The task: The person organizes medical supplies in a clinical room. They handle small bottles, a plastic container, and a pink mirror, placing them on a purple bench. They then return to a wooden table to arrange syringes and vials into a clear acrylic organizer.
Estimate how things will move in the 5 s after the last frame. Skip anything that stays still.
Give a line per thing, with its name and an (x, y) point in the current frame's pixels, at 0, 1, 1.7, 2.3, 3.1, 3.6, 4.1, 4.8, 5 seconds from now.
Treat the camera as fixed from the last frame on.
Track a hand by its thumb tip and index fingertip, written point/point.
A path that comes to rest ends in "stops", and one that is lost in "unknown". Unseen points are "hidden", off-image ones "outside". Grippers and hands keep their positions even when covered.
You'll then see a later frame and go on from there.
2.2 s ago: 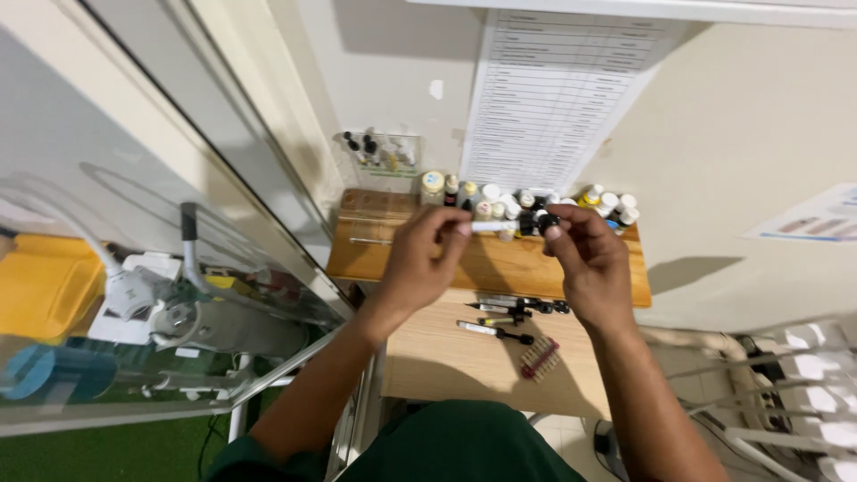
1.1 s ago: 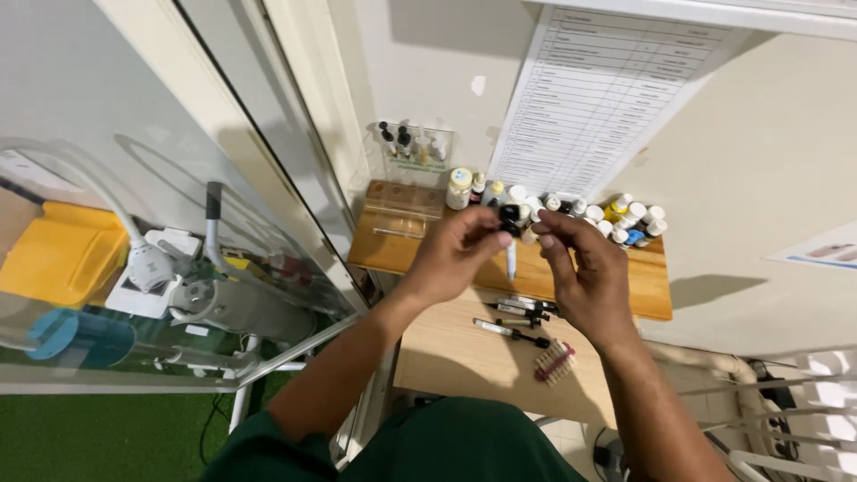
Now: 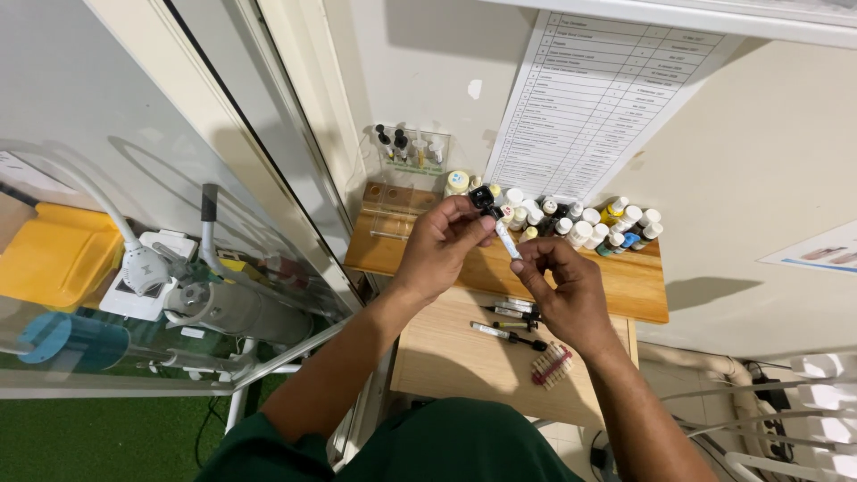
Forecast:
white syringe with black plunger: (498, 225) (367, 143) (378, 147) (380, 159) stops
white syringe with black plunger: (508, 335) (508, 335) (508, 335) (508, 335) (508, 335) (511, 337) (526, 278) (566, 205) (568, 197)
left hand: (488, 222)/(491, 213) (365, 147)/(359, 134) (372, 151)/(370, 138) (367, 158)/(371, 152) (414, 221)/(412, 211) (482, 334)/(484, 323) (489, 281)/(492, 269) (506, 207)/(513, 189) (509, 202)/(516, 182)
right hand: (515, 266)/(520, 254) (549, 278)/(552, 267) (553, 280)/(555, 268) (555, 282)/(557, 271) (583, 286)/(585, 283) (527, 350)/(532, 338) (561, 295)/(555, 289) (617, 219)/(612, 203) (619, 212)/(614, 196)

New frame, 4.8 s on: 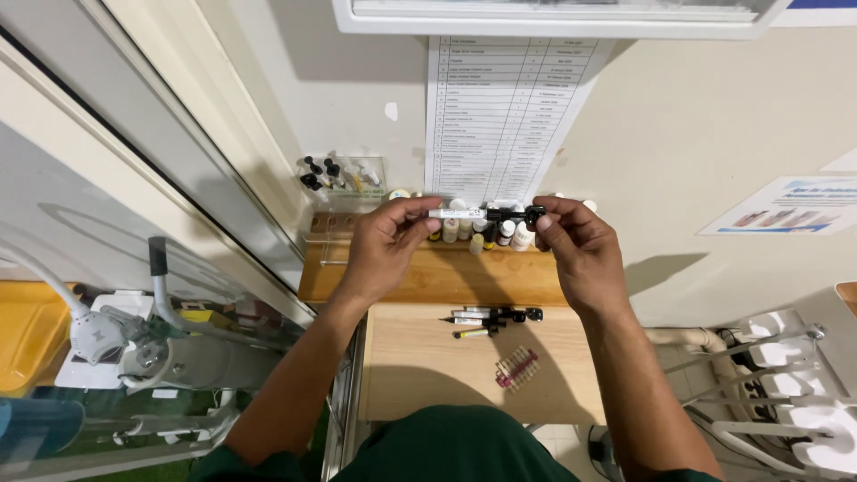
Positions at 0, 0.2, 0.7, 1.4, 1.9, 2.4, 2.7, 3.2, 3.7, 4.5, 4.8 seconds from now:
left hand: (435, 223)/(439, 204) (437, 218)/(440, 198) (436, 209)/(437, 196) (439, 211)/(439, 199) (439, 209)/(439, 198) (439, 206)/(439, 200) (437, 203)/(437, 207) (432, 197)/(431, 220) (435, 197)/(437, 212) (443, 210)/(442, 199) (443, 211)/(444, 201)

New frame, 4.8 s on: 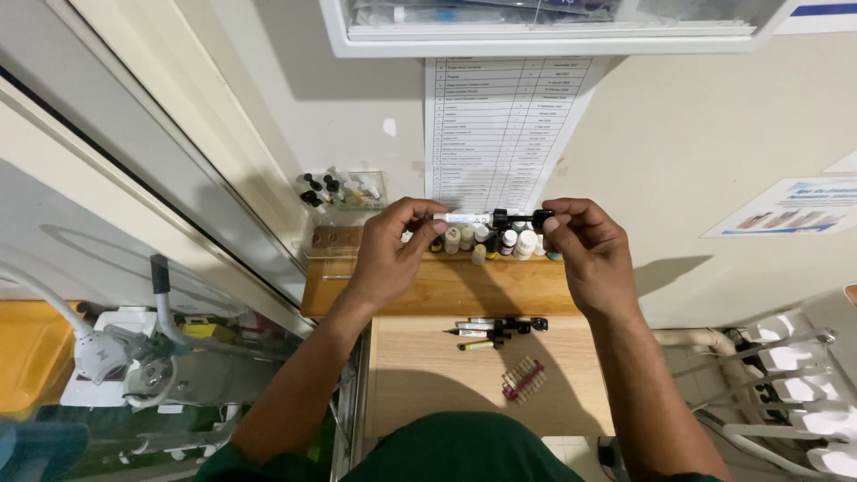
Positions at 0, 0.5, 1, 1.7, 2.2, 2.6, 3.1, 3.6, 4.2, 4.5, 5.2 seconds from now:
white syringe with black plunger: (491, 218) (492, 219) (493, 219) (495, 224) (494, 229) (494, 229) (489, 231) (468, 245) (344, 192) (325, 188) (322, 189)
left hand: (445, 226)/(446, 215) (445, 227)/(445, 215) (446, 229)/(444, 216) (455, 239)/(454, 225) (460, 247)/(460, 235) (460, 250)/(459, 239) (460, 252)/(458, 237) (462, 267)/(456, 255) (342, 252)/(330, 239) (323, 262)/(316, 251) (329, 257)/(321, 247)
right hand: (548, 222)/(546, 210) (549, 221)/(547, 209) (549, 221)/(546, 208) (551, 219)/(548, 205) (548, 219)/(545, 206) (547, 220)/(543, 206) (542, 219)/(538, 205) (486, 241)/(484, 221) (344, 204)/(344, 193) (324, 196)/(322, 178) (321, 202)/(324, 188)

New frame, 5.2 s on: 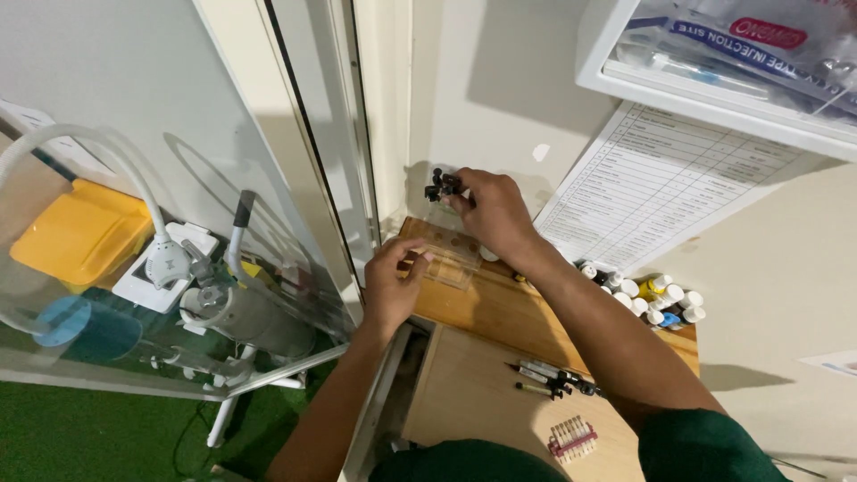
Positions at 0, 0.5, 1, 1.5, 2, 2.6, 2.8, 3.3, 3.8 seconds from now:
white syringe with black plunger: (451, 189) (453, 186) (450, 191) (450, 195) (448, 199) (445, 200) (446, 201) stops
left hand: (428, 253)/(422, 241) (441, 257)/(434, 240) (440, 257)/(433, 241) (439, 256)/(433, 241) (438, 258)/(433, 243) (437, 257)/(433, 244) (438, 258)/(434, 244) (440, 257)/(436, 243) (447, 262)/(444, 252)
right hand: (446, 201)/(453, 189) (448, 195)/(454, 183) (443, 198)/(450, 190) (449, 204)/(452, 196) (452, 211)/(452, 201) (451, 210)/(451, 202) (451, 213)/(450, 203) (451, 208)/(452, 197) (510, 234)/(509, 227)

